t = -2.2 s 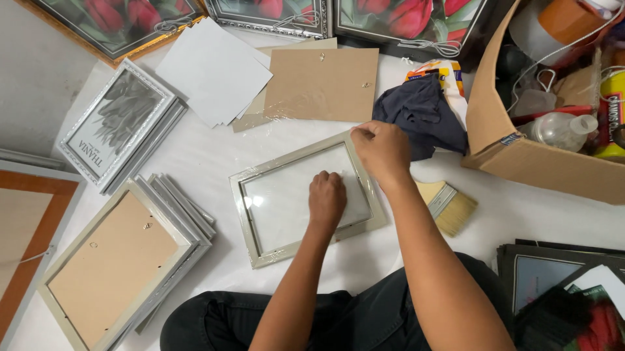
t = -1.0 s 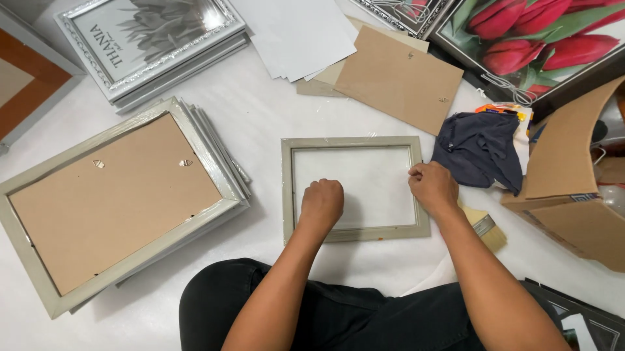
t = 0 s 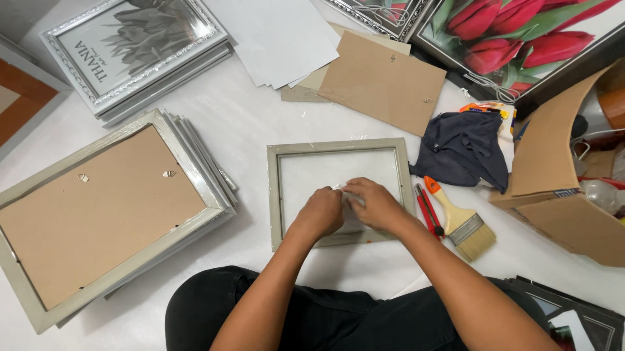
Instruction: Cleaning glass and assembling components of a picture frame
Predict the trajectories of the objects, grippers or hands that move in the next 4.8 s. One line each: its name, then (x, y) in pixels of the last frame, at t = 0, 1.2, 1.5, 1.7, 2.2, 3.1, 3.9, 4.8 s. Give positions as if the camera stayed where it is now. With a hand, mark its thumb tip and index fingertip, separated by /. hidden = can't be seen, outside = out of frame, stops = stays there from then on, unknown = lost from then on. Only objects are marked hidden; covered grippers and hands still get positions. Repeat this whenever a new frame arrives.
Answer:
crumpled white tissue: (346, 194) (378, 180) (366, 184) (344, 187) (333, 189) (347, 169) (388, 157) (351, 159)
left hand: (337, 207)/(335, 206) (248, 185)/(239, 170) (257, 185)/(252, 173) (272, 184)/(266, 172) (262, 182)/(261, 165) (274, 179)/(270, 172) (274, 182)/(270, 166) (277, 180)/(272, 165)
right hand: (353, 202)/(345, 191) (379, 187)/(383, 184) (368, 194)/(368, 189) (346, 199)/(346, 192) (334, 211)/(336, 189) (356, 193)/(348, 171) (383, 183)/(388, 159) (348, 192)/(350, 165)

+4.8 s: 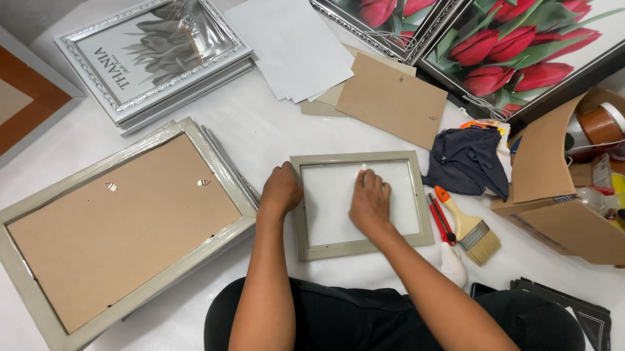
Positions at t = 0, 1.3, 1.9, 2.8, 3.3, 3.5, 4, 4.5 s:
crumpled white tissue: (364, 170) (345, 185) (390, 184) (327, 201) (392, 193) (386, 196) (385, 198) (384, 201)
right hand: (361, 201)/(362, 175) (345, 211)/(341, 185) (392, 196)/(387, 183) (334, 203)/(325, 197) (397, 195)/(398, 189) (390, 199)/(390, 196) (311, 213)/(306, 211) (389, 208)/(388, 206)

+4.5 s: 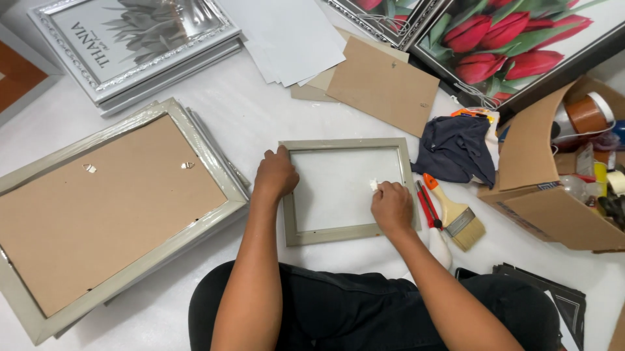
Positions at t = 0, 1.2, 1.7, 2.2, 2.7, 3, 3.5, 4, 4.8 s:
crumpled white tissue: (376, 186) (309, 200) (399, 195) (322, 211) (301, 219) (303, 214) (294, 159) (306, 179) (336, 220)
left hand: (290, 174)/(280, 155) (287, 172)/(278, 156) (289, 171)/(281, 160) (290, 172)/(279, 160) (288, 172)/(279, 160) (287, 171)/(279, 160) (291, 169)/(279, 158) (294, 184)/(279, 165) (339, 243)/(335, 228)
right hand: (380, 194)/(379, 192) (312, 207)/(312, 206) (402, 203)/(402, 203) (323, 222)/(323, 215) (308, 249)/(301, 225) (305, 255)/(307, 220) (306, 199)/(296, 167) (311, 207)/(300, 182) (385, 257)/(366, 230)

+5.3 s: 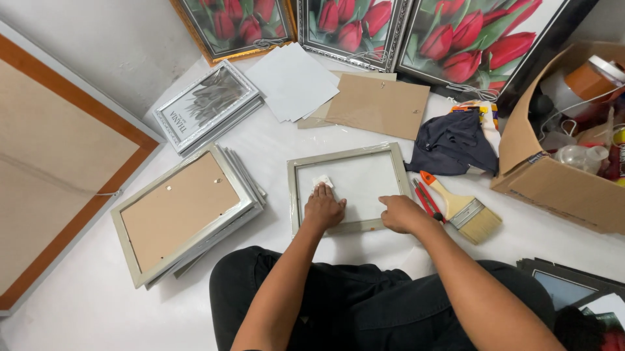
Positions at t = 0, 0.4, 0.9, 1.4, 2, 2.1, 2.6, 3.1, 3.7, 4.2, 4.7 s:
crumpled white tissue: (323, 182) (317, 165) (329, 199) (328, 212) (325, 203) (324, 204) (332, 214) (332, 193) (329, 169) (345, 215) (341, 178)
left hand: (345, 198)/(325, 188) (334, 186)/(319, 170) (344, 224)/(332, 211) (325, 229)/(328, 218) (325, 210)/(324, 202) (325, 208)/(323, 203) (346, 232)/(333, 223) (353, 210)/(333, 198) (347, 187)/(331, 173) (371, 235)/(348, 219) (358, 195)/(341, 182)
right hand: (388, 213)/(382, 202) (382, 218)/(381, 219) (382, 216)/(378, 212) (380, 215)/(375, 207) (371, 211)/(370, 204) (370, 211)/(369, 204) (372, 214)/(371, 207) (374, 217)/(371, 210) (374, 215)/(368, 211) (380, 218)/(375, 211) (380, 215)/(377, 215)

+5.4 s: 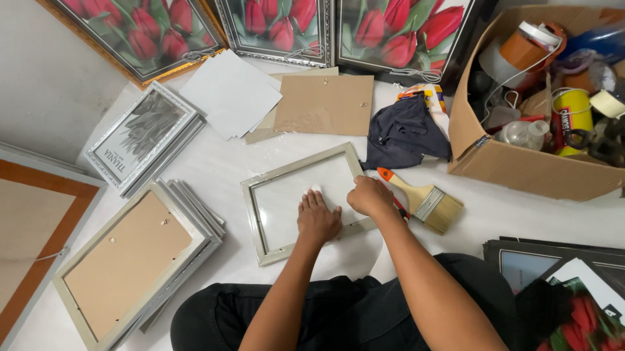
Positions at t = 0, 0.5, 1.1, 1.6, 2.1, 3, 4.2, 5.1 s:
crumpled white tissue: (314, 191) (324, 225) (319, 211) (311, 165) (319, 194) (316, 198) (340, 219) (332, 165)
left hand: (338, 206)/(316, 194) (350, 244)/(327, 227) (343, 229)/(323, 214) (333, 179)/(314, 169) (339, 211)/(320, 197) (337, 212)/(319, 200) (367, 243)/(341, 223) (349, 186)/(335, 169)
right hand: (358, 192)/(358, 183) (365, 197)/(368, 185) (359, 199)/(365, 193) (356, 196)/(360, 192) (356, 193)/(360, 190) (359, 198)/(360, 194) (362, 201)/(364, 203) (358, 199)/(361, 198)

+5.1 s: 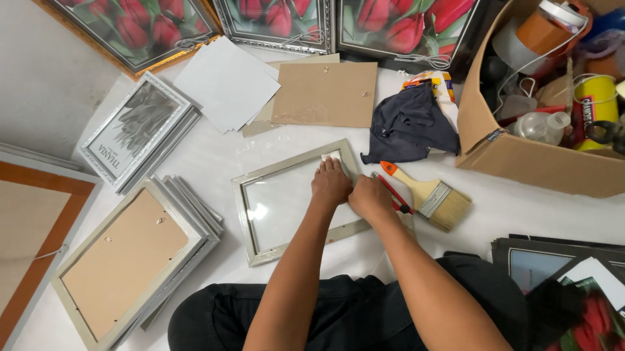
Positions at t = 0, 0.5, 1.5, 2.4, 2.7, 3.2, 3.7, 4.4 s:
crumpled white tissue: (331, 157) (338, 170) (319, 215) (262, 229) (261, 217) (251, 199) (250, 190) (272, 239)
left hand: (349, 179)/(334, 161) (348, 191)/(339, 182) (350, 222)/(326, 217) (291, 233)/(273, 238) (292, 227)/(263, 217) (291, 199)/(260, 200) (290, 194)/(263, 201) (307, 256)/(277, 242)
right hand: (358, 193)/(361, 191) (364, 186)/(371, 178) (353, 207)/(348, 194) (350, 212)/(347, 201) (349, 213)/(348, 204) (340, 213)/(344, 204) (339, 210)/(341, 201) (348, 218)/(348, 205)

